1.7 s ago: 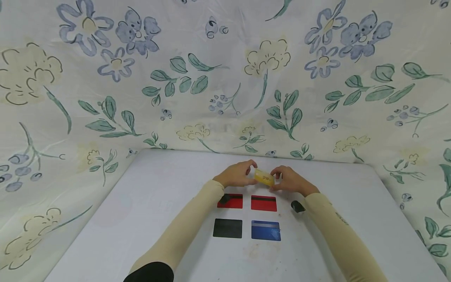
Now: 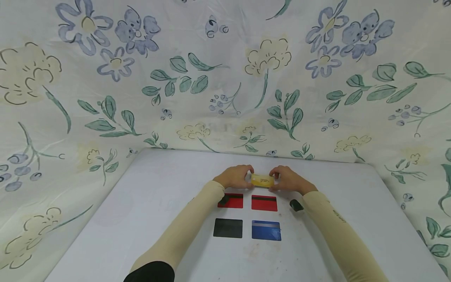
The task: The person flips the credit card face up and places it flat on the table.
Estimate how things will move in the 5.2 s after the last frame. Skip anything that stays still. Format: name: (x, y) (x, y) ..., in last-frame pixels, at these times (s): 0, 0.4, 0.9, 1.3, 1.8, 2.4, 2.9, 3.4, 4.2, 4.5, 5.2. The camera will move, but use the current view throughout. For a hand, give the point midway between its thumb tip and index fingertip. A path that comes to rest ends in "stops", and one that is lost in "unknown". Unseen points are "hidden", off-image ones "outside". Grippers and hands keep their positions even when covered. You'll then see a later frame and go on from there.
left hand: (241, 179) (241, 180) (241, 181) (241, 181) (241, 181) (241, 181) (239, 176) (230, 176) (216, 187) (215, 190) (212, 195)
right hand: (257, 182) (257, 182) (256, 182) (256, 182) (256, 182) (256, 182) (254, 178) (252, 177) (243, 182) (240, 184) (234, 190)

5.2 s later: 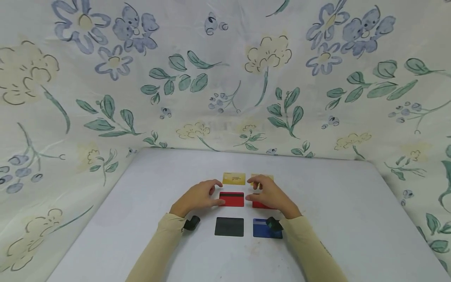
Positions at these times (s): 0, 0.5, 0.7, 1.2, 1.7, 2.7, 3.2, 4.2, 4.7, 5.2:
left hand: (212, 194) (211, 197) (210, 197) (209, 198) (210, 199) (210, 199) (212, 197) (223, 195) (225, 195) (227, 196)
right hand: (234, 189) (231, 195) (230, 197) (229, 199) (229, 200) (230, 201) (230, 200) (229, 197) stops

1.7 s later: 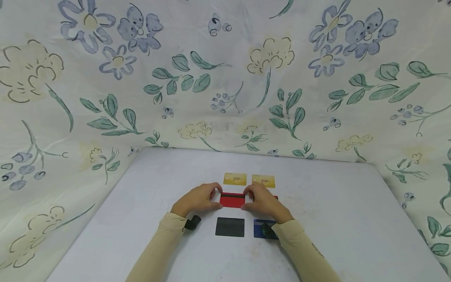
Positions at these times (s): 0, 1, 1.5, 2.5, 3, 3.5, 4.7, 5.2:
red and white credit card: (233, 200) (232, 200) (232, 199) (233, 197) (233, 196) (234, 195) (235, 190) (238, 190)
left hand: (211, 199) (211, 199) (213, 197) (224, 195) (226, 196) (228, 196) (228, 192) (228, 189)

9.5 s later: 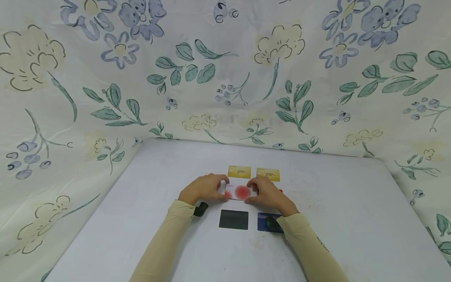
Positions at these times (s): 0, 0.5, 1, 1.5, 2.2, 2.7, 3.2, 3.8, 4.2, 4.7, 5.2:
left hand: (217, 191) (217, 191) (218, 191) (224, 183) (243, 186) (245, 189) (247, 193) stops
right hand: (234, 194) (234, 194) (235, 191) (244, 184) (262, 185) (263, 190) (265, 195) (268, 195) stops

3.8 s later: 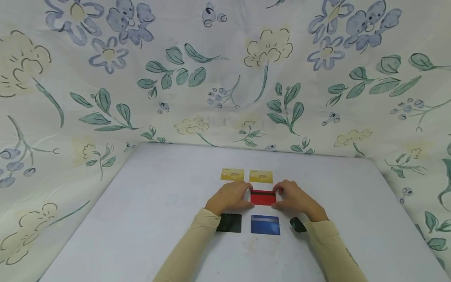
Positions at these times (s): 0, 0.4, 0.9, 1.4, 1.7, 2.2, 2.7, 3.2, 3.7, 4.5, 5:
left hand: (241, 197) (242, 196) (242, 197) (242, 197) (242, 198) (242, 197) (246, 194) (251, 194) (254, 194) (256, 193) (255, 190)

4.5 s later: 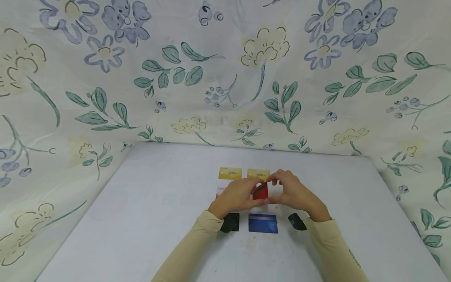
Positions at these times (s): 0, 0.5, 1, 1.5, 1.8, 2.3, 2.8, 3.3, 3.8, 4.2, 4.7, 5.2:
left hand: (253, 192) (253, 189) (254, 188) (254, 188) (253, 187) (249, 184) (242, 186) (241, 190) (240, 192) (240, 194) stops
right hand: (254, 191) (254, 192) (249, 198) (248, 199) (248, 198) (252, 194) (255, 194) (256, 195) stops

